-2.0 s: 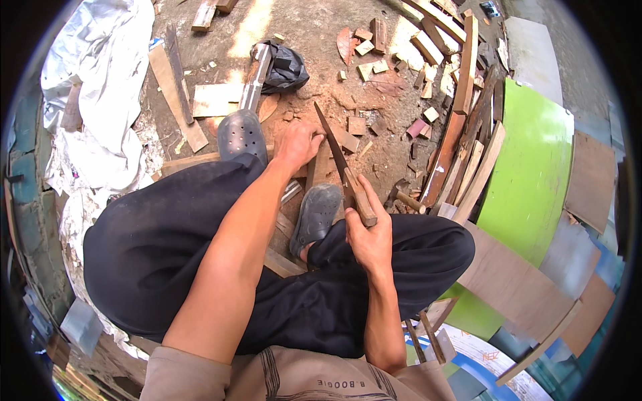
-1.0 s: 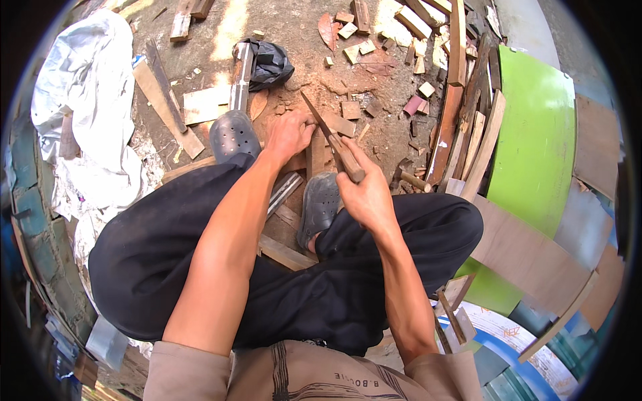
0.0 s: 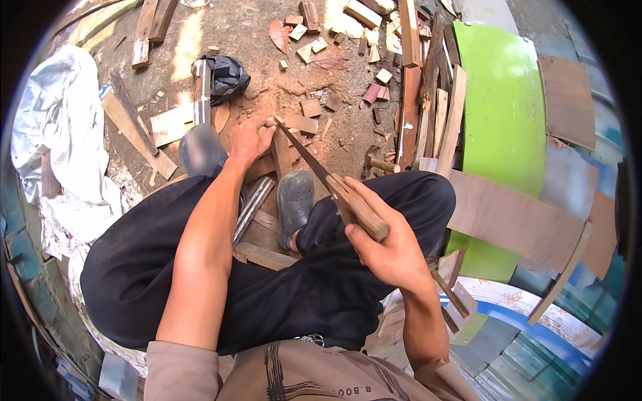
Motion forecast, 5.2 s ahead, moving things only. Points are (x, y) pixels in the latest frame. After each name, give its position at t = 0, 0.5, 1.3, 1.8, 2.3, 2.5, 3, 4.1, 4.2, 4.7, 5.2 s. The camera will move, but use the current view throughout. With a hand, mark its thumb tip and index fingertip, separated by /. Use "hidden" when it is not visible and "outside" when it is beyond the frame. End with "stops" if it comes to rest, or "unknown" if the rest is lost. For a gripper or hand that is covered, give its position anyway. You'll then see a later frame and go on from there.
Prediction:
hand saw with wooden handle: (327, 179) (328, 185) (326, 200) (324, 208) (314, 199) (291, 127) (296, 143) (290, 122) (287, 120) (319, 118) (343, 145)
short brown wooden beam: (282, 150) (282, 150) (281, 148) (280, 150) (281, 154) (285, 152) (286, 160) (284, 152) (285, 150) (276, 162) (300, 160)
left hand: (273, 127)/(269, 123) (272, 127)/(268, 123) (267, 127)/(261, 122) (267, 126)/(260, 122) (272, 125)/(266, 121) (280, 125)/(273, 121) (281, 126)/(275, 122) (293, 134)/(277, 114) (290, 131)/(274, 113) (278, 135)/(242, 116) (293, 130)/(280, 126)
right hand: (337, 213)/(334, 169) (341, 224)/(339, 179) (326, 245)/(337, 197) (332, 248)/(339, 210) (326, 237)/(329, 202) (300, 175)/(307, 143) (310, 189)/(314, 157) (303, 154)/(304, 120) (301, 154)/(301, 121) (319, 162)/(325, 136) (306, 175)/(326, 163)

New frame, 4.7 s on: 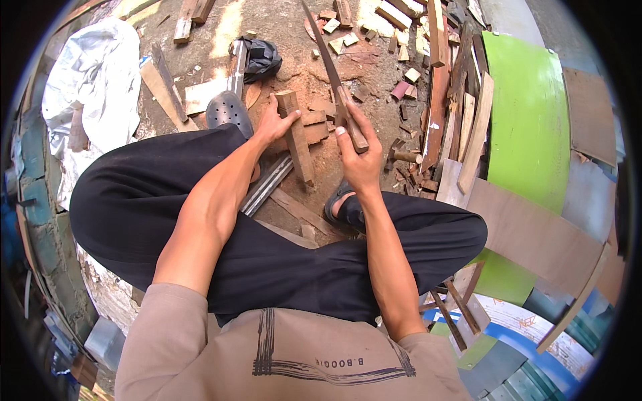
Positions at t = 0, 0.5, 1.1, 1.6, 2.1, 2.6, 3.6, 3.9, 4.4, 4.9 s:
hand saw with wooden handle: (338, 88) (363, 124) (356, 128) (369, 127) (369, 128) (356, 127) (341, 136) (347, 135) (395, 139) (373, 150)
short brown wooden beam: (297, 140) (320, 137) (313, 138) (329, 124) (332, 125) (316, 125) (305, 140) (307, 142) (312, 148) (315, 134)
short silver metal rail: (266, 186) (266, 186) (266, 186) (271, 179) (295, 184) (286, 182) (279, 182) (291, 182) stops
left hand: (301, 112)/(269, 95) (315, 107)/(304, 105) (295, 113)/(293, 121) (273, 189)/(262, 164) (297, 183)/(310, 164) (279, 187)/(289, 166) (284, 179)/(283, 165) (308, 131)/(283, 114) (322, 122)/(297, 102) (328, 112)/(301, 87)
right hand: (336, 130)/(343, 106) (324, 149)/(345, 141) (320, 160)/(333, 148) (335, 158)/(347, 152) (337, 157)/(348, 152) (319, 155)/(330, 150) (310, 166)/(315, 156) (319, 168)/(322, 158) (377, 163)/(381, 160) (363, 180)/(366, 177)

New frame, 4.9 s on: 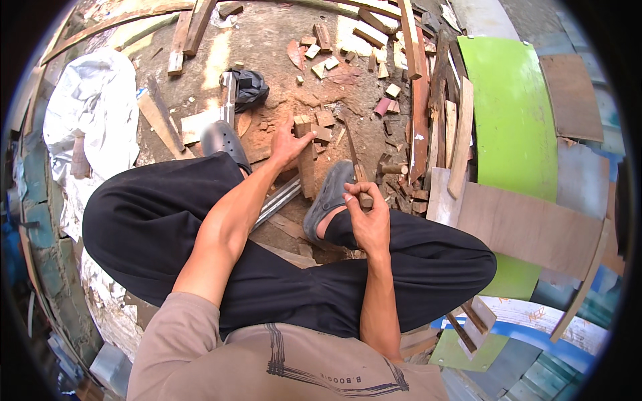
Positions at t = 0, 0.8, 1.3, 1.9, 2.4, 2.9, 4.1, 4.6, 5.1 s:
hand saw with wooden handle: (356, 166) (342, 166) (341, 176) (340, 173) (342, 155) (320, 136) (358, 143) (339, 147) (331, 140)
short brown wooden beam: (305, 157) (301, 153) (299, 175) (298, 176) (298, 171) (291, 163) (328, 156) (309, 166) (305, 158)
short silver metal rail: (277, 202) (277, 202) (277, 202) (277, 202) (277, 202) (282, 198) (282, 169) (286, 160) (290, 156)
left hand: (315, 136)/(288, 114) (304, 127)/(281, 112) (296, 147)/(277, 132) (296, 153)/(278, 137) (287, 161)/(277, 162) (286, 223)/(274, 198) (275, 168)/(276, 153) (264, 163)/(265, 154) (293, 170)/(280, 137)
right hand: (350, 194)/(352, 191) (337, 195)/(338, 185) (336, 203)/(337, 193) (334, 203)/(336, 187) (310, 185)/(319, 177) (292, 181)/(299, 169) (324, 172)/(332, 164) (308, 183)/(313, 175) (302, 175)/(309, 169)

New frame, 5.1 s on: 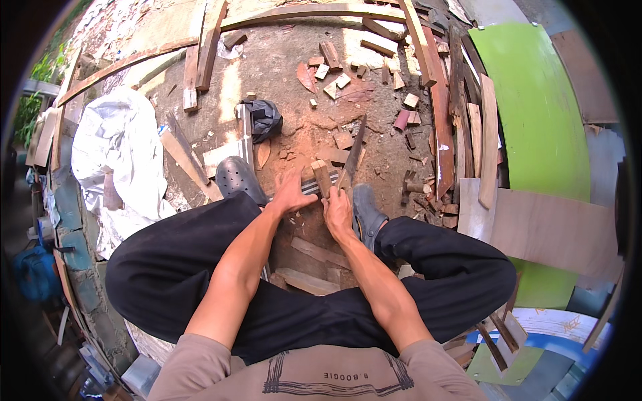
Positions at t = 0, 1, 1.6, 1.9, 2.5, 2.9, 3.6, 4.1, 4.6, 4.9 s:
hand saw with wooden handle: (350, 163) (349, 197) (340, 224) (339, 230) (332, 232) (342, 232) (343, 230) (339, 234) (329, 236) (326, 220)
short brown wooden beam: (325, 184) (326, 198) (327, 201) (324, 202) (326, 201) (326, 198) (329, 190) (329, 194) stops
left hand: (315, 197)/(300, 165) (325, 180)/(312, 158) (309, 178)/(305, 166) (309, 173)/(306, 168) (316, 169)/(314, 166) (319, 171)/(314, 166) (322, 170)/(310, 155) (318, 176)/(310, 163) stops
right hand: (324, 202)/(330, 196) (356, 234)/(370, 206) (345, 265)/(355, 240) (350, 274)/(360, 247) (339, 281)/(351, 248) (352, 278)/(362, 250) (354, 268)/(363, 242) (345, 278)/(357, 245) (325, 287)/(346, 251) (328, 271)/(347, 235)

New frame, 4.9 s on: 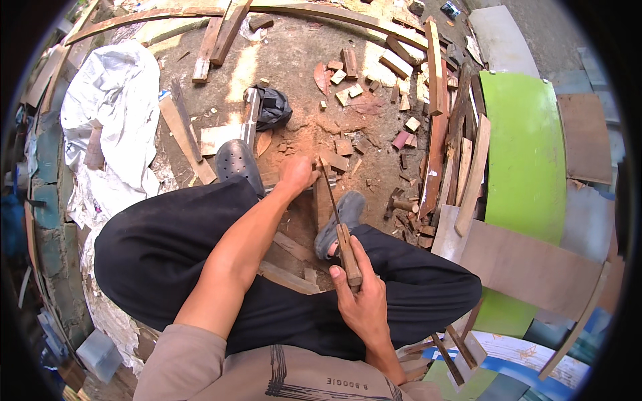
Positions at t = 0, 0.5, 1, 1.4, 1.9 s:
hand saw with wooden handle: (338, 222) (346, 223) (335, 188) (333, 165) (330, 166)
right hand: (334, 270)/(354, 238) (344, 268)/(361, 237) (334, 225)/(345, 203) (329, 189)/(340, 170) (328, 193)/(340, 170)

